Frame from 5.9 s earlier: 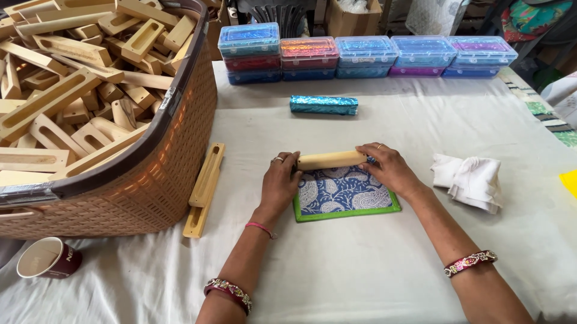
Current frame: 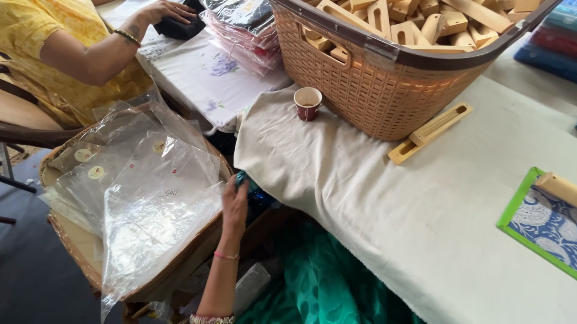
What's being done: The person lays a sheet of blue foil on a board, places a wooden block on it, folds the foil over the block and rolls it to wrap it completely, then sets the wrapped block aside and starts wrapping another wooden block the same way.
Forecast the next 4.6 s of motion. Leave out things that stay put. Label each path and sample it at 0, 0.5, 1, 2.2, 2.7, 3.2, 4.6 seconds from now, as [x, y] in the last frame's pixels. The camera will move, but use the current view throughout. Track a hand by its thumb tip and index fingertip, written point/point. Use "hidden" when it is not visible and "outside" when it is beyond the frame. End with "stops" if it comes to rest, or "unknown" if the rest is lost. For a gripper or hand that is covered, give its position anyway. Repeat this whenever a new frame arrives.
blue and silver foil sheet: [245, 184] [219, 200] [340, 264] [469, 268] [510, 261] [533, 256] [559, 284]
left hand: [245, 180]/[250, 180] [179, 188]/[189, 189] [346, 303]/[365, 295] [272, 196]/[267, 202] [269, 216]/[256, 222] [539, 264]/[500, 255] [537, 260]/[552, 223]

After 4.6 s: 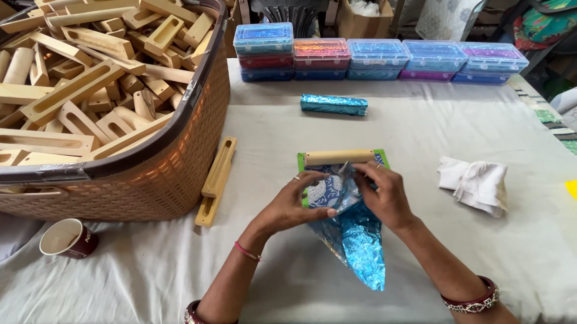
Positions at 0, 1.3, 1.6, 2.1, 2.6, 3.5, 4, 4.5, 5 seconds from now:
blue and silver foil sheet: [353, 221] [288, 210] [292, 220] [295, 240] [338, 252] [338, 258] [339, 261] [330, 258] [333, 251]
left hand: [333, 216]/[326, 180] [270, 174]/[268, 173] [275, 172]/[271, 174] [264, 173]/[259, 174] [295, 180]/[291, 181] [312, 197]/[317, 171] [310, 193]/[317, 182] [290, 179]/[296, 176] [287, 171]/[286, 173]
right hand: [357, 176]/[354, 164] [327, 222]/[325, 211] [309, 252]/[300, 218] [351, 278]/[339, 265] [325, 208]/[332, 181] [340, 193]/[334, 185] [333, 198]/[332, 188] [334, 196]/[334, 191] [356, 166]/[358, 162]

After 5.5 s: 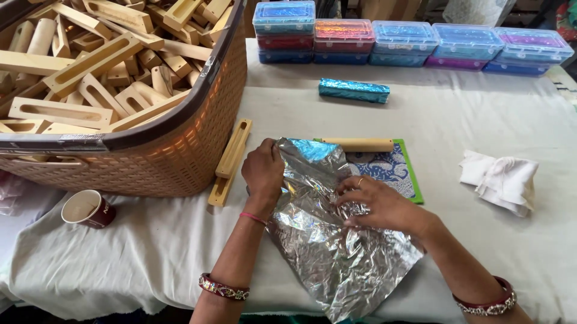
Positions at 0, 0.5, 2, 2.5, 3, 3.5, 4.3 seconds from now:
blue and silver foil sheet: [335, 229] [335, 226] [349, 213] [351, 207] [352, 210] [352, 209] [343, 199]
left hand: [276, 144]/[275, 148] [289, 141]/[281, 131] [290, 199]/[291, 159] [294, 188]/[294, 175] [281, 182]/[280, 181] [278, 185]/[285, 185] [291, 196]/[286, 159]
right hand: [342, 229]/[332, 203] [334, 213]/[327, 189] [361, 180]/[359, 165] [357, 181]/[363, 153] [375, 167]/[370, 165] [375, 162]/[369, 161] [369, 183]/[365, 148]

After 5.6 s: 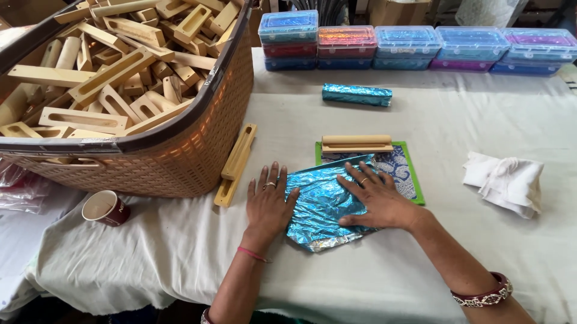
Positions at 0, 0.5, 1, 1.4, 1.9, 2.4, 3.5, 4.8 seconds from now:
blue and silver foil sheet: [332, 202] [332, 202] [338, 197] [340, 201] [346, 204] [345, 206] [339, 202] [339, 202]
left hand: [297, 189]/[284, 166] [298, 189]/[283, 166] [298, 190]/[281, 164] [357, 217]/[377, 198] [356, 211]/[356, 180] [357, 212]/[355, 179] [359, 214]/[354, 177] [308, 189]/[299, 164]
right hand: [342, 222]/[340, 177] [384, 173]/[391, 156] [373, 215]/[364, 200] [377, 217]/[372, 201] [400, 214]/[386, 191] [408, 222]/[420, 211] [393, 153]/[401, 143] [334, 204]/[334, 171]

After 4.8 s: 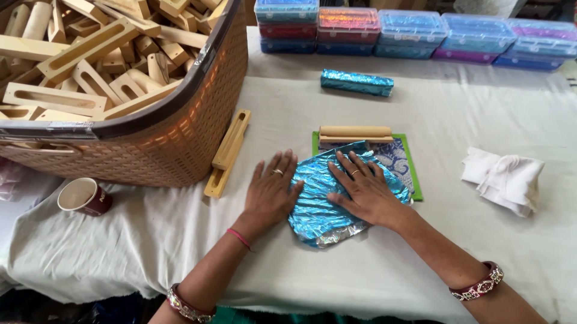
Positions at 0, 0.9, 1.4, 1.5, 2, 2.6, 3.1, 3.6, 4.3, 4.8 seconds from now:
left hand: [303, 183]/[294, 156] [346, 212]/[328, 170] [342, 212]/[324, 167] [344, 213]/[322, 168] [347, 214]/[320, 170] [344, 217]/[316, 168] [311, 223]/[281, 170] [325, 202]/[324, 170] [318, 262]/[315, 200] [325, 170]/[320, 160]
right hand: [329, 199]/[330, 164] [343, 182]/[349, 154] [322, 200]/[320, 169] [329, 193]/[332, 163] [373, 172]/[378, 151] [329, 187]/[332, 158] stops

